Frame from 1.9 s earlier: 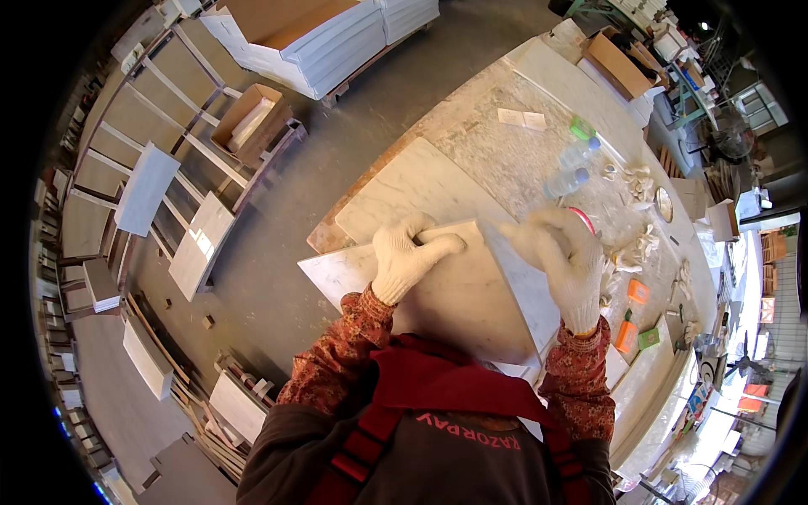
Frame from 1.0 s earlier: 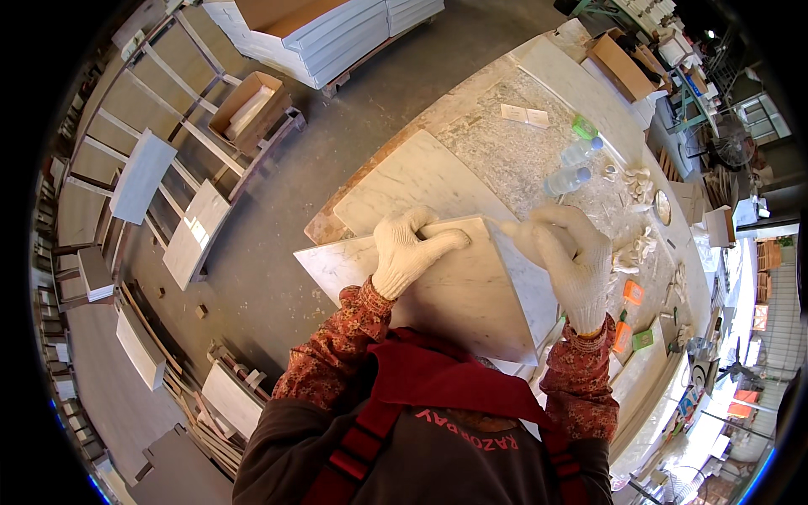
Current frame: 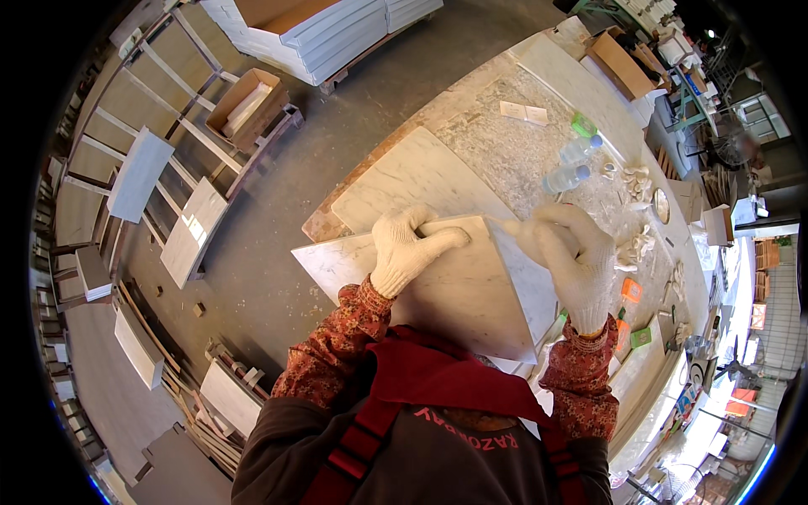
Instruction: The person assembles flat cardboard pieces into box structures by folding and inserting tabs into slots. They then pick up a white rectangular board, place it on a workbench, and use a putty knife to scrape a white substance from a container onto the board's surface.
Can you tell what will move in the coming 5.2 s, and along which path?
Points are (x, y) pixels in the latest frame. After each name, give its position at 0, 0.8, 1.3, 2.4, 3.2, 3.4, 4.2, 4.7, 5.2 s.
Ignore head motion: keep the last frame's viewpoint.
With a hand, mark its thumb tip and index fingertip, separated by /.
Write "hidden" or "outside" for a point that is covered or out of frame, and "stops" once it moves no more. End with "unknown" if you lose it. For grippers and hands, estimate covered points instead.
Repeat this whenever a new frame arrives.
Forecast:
white marble tile: (439, 283) (439, 282) (443, 277) (440, 264) (388, 271) (369, 271) (404, 287) (406, 291) (399, 295)
small translucent glue bottle: (520, 231) (518, 230) (579, 205) (570, 222) stops
flat metal scraper blade: hidden hidden hidden (571, 261) (571, 261) (571, 261) (571, 261) (566, 251) (583, 247)
left hand: (462, 237)/(436, 233) (461, 236)/(435, 234) (458, 232)/(434, 233) (441, 219)/(421, 206) (319, 251)/(297, 268) (327, 265)/(287, 285) (403, 288)/(363, 267) (410, 284)/(369, 295) (413, 293)/(377, 302)
right hand: (540, 231)/(540, 216) (544, 229)/(541, 215) (576, 217)/(568, 218) (512, 271)/(515, 276) (497, 262)/(501, 255) (490, 247)/(488, 242) (566, 260)/(568, 263) (567, 254)/(567, 253) (582, 254)/(576, 248)

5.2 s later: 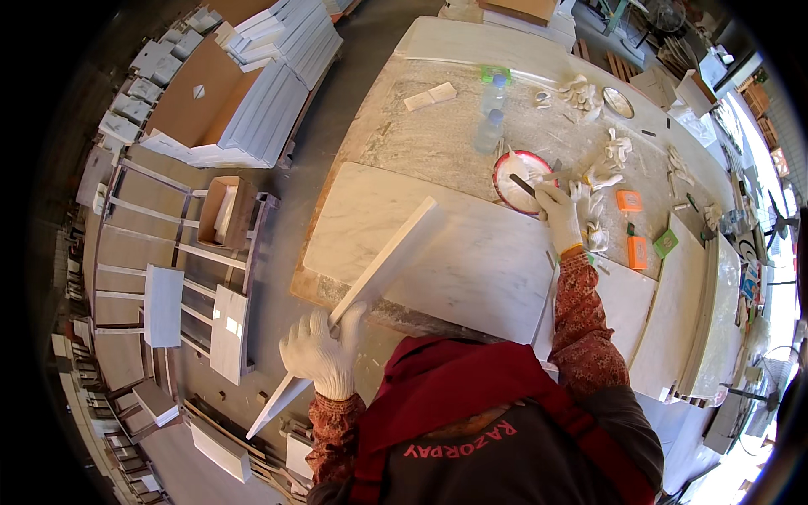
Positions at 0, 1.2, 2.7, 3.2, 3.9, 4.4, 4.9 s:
small translucent glue bottle: (516, 168) (516, 168) (516, 168) (519, 158) (469, 193) stops
flat metal scraper blade: (524, 186) (464, 199) (535, 206) hidden hidden hidden hidden
right hand: (541, 193)/(534, 191) (511, 200)/(502, 191) (528, 178)/(537, 173) (512, 161)/(522, 157) (495, 186)/(488, 179) stops

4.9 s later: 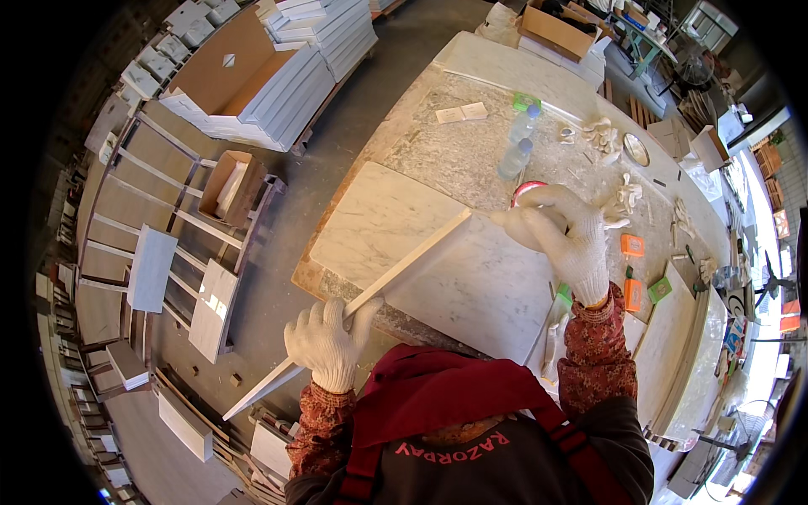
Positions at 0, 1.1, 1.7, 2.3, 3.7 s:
white marble tile: (356, 307) (353, 311) (357, 307) (367, 315) (388, 320)
small translucent glue bottle: (508, 220) (540, 198) (545, 204) stops
left hand: (378, 299)/(343, 315) (382, 304)/(344, 313) (379, 293)/(348, 297) (340, 298)/(328, 293) (326, 263)/(330, 278)
right hand: (529, 215)/(524, 205) (541, 194)/(543, 198) (462, 244)/(459, 230) (484, 297)/(501, 293) (548, 239)/(553, 241)

